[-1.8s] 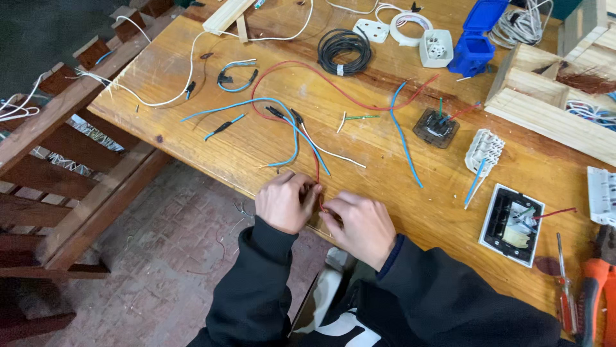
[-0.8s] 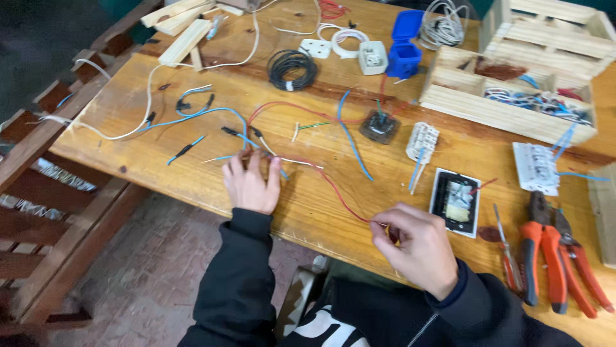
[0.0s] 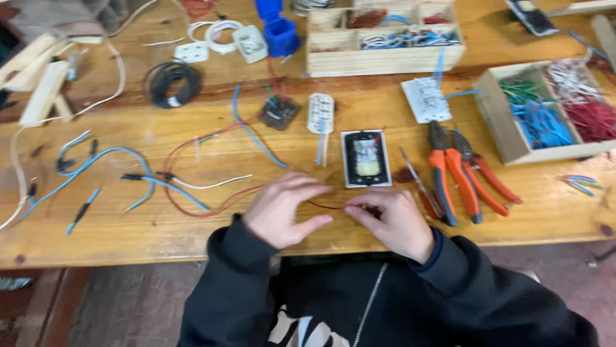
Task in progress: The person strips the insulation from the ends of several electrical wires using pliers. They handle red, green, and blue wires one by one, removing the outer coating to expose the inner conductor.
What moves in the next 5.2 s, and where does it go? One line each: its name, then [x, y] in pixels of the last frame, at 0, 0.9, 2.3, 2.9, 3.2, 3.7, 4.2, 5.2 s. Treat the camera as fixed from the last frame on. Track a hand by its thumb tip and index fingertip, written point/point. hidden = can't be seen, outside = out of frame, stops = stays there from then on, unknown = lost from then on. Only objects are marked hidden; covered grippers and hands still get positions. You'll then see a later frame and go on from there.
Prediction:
long red wire: [166, 173] [195, 189] [204, 191] [202, 194] [205, 197] [209, 200] [216, 195] [221, 196]
orange and grey combination pliers: [447, 162] [447, 162] [439, 157] [436, 186] [417, 210] [402, 210] [402, 209] [409, 208]
left hand: [331, 218]/[330, 192] [369, 209]/[366, 211] [382, 189]/[384, 189] [378, 183]/[381, 184] [380, 183]/[385, 184] [382, 184]/[384, 185] [380, 196]/[372, 202] [384, 200]/[379, 204]
right hand: [350, 210]/[348, 206] [392, 210]/[387, 209] [438, 175]/[450, 178] [443, 215]/[422, 206] [416, 240]/[412, 234] [399, 227]/[418, 234] [406, 221]/[417, 222] [411, 210]/[429, 220]

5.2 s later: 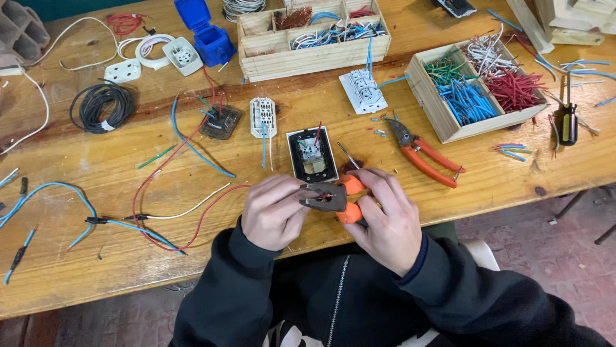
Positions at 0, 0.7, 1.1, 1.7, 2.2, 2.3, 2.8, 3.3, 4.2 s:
orange and grey combination pliers: [348, 200] [352, 190] [361, 185] [392, 150] [391, 139] [390, 139] [381, 154] [373, 161] [372, 156]
orange-handled shears: [418, 150] [418, 150] [418, 150] [418, 150] [418, 150] [418, 150] [418, 150] [418, 150] [448, 137]
left hand: [311, 196]/[312, 201] [316, 186]/[319, 190] [325, 176]/[330, 179] [320, 173]/[324, 172] [317, 176]/[320, 174] [317, 175]/[320, 174] [317, 175]/[320, 172] [311, 178]/[321, 171] [321, 182]/[329, 174]
right hand: [345, 202]/[362, 209] [342, 203]/[372, 190] [357, 199]/[364, 191] [372, 169]/[377, 182] [390, 159]/[390, 161] [385, 158]/[390, 164] [372, 170]/[387, 154] [366, 178]/[386, 156] [411, 156]/[428, 129]

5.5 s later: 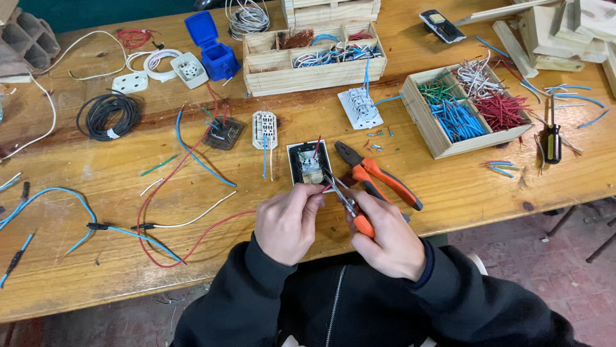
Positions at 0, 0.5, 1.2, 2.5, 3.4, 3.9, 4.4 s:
orange-handled shears: [358, 218] [361, 224] [359, 224] [332, 234] [337, 236] stops
left hand: [318, 194]/[322, 194] [322, 195]/[323, 198] [323, 193]/[327, 193] [325, 238]/[334, 249] [319, 228]/[321, 227] [301, 213]/[316, 203] [302, 217]/[317, 201]
right hand: [358, 229]/[346, 215] [355, 236]/[344, 221] [350, 233]/[340, 216] [341, 211]/[334, 197] [333, 228]/[334, 202] [341, 226]/[337, 202] [343, 228]/[338, 200]

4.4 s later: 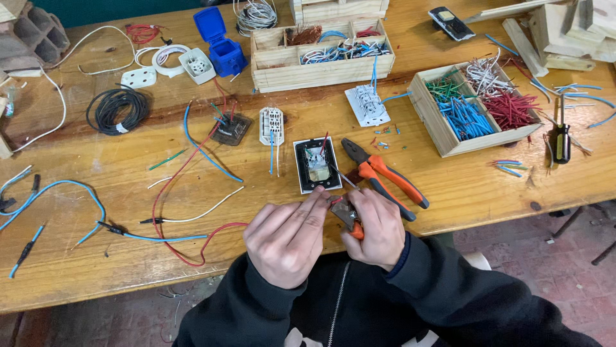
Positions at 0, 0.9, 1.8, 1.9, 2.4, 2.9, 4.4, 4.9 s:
orange and grey combination pliers: [372, 168] [372, 168] [372, 168] [372, 168] [372, 168] [372, 168] [409, 200] [400, 192]
orange-handled shears: [354, 226] [361, 226] [408, 177] [398, 183] [409, 163] [418, 160] stops
left hand: [314, 210]/[328, 195] [318, 210]/[330, 200] [363, 228]/[346, 192] [365, 232]/[352, 195] [347, 212]/[334, 181] [326, 190]/[335, 180] [324, 195]/[333, 192] [330, 203]/[339, 202]
right hand: [351, 224]/[347, 196] [356, 226]/[346, 198] [408, 178]/[393, 158] [396, 183]/[381, 165] [413, 155]/[390, 155] [400, 168]/[428, 159] [389, 204]/[383, 186] [412, 188]/[387, 174]

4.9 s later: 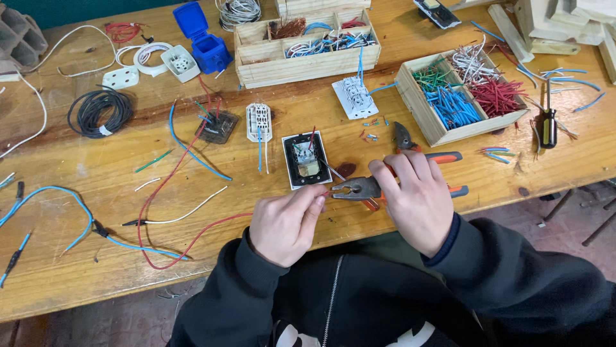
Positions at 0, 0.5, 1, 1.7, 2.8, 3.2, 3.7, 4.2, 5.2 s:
orange and grey combination pliers: [387, 184] [385, 186] [385, 187] [387, 201] [390, 174] [381, 177] stops
left hand: [320, 198]/[329, 197] [320, 197]/[327, 194] [318, 201]/[324, 198] [319, 205]/[327, 201] [318, 206]/[327, 224] [319, 207]/[327, 224] [319, 208]/[327, 224] [317, 212]/[325, 232] [317, 207]/[325, 224]
right hand: [402, 179]/[376, 166] [392, 171]/[377, 170] [381, 176]/[376, 173] [372, 215]/[376, 207] [373, 152]/[365, 159] [366, 158]/[360, 168] [369, 156]/[363, 164] [366, 160]/[361, 168] [362, 156]/[366, 167]

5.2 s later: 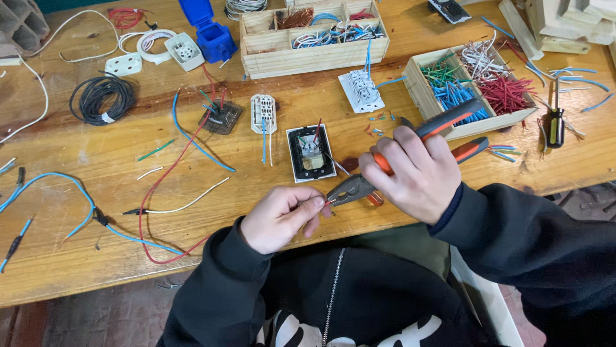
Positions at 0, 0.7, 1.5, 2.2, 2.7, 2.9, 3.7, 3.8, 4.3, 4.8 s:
orange and grey combination pliers: [390, 172] [387, 176] [384, 172] [385, 173] [385, 175] [385, 190] [384, 170] [384, 168] [385, 166] [383, 173]
left hand: [322, 200]/[330, 218] [321, 198]/[327, 202] [321, 202]/[329, 218] [321, 202]/[324, 219] [317, 198]/[323, 196] [319, 200]/[327, 196] [317, 197]/[326, 214] [319, 197]/[328, 214] [318, 191]/[329, 205] [319, 194]/[325, 199]
right hand: [371, 149]/[375, 160] [378, 162]/[374, 166] [367, 157]/[362, 158] [369, 157]/[368, 162] [375, 164]/[371, 169] [390, 191]/[381, 191] [373, 154]/[365, 155] [373, 151]/[367, 152] [382, 147]/[370, 153] [373, 160]/[370, 163]

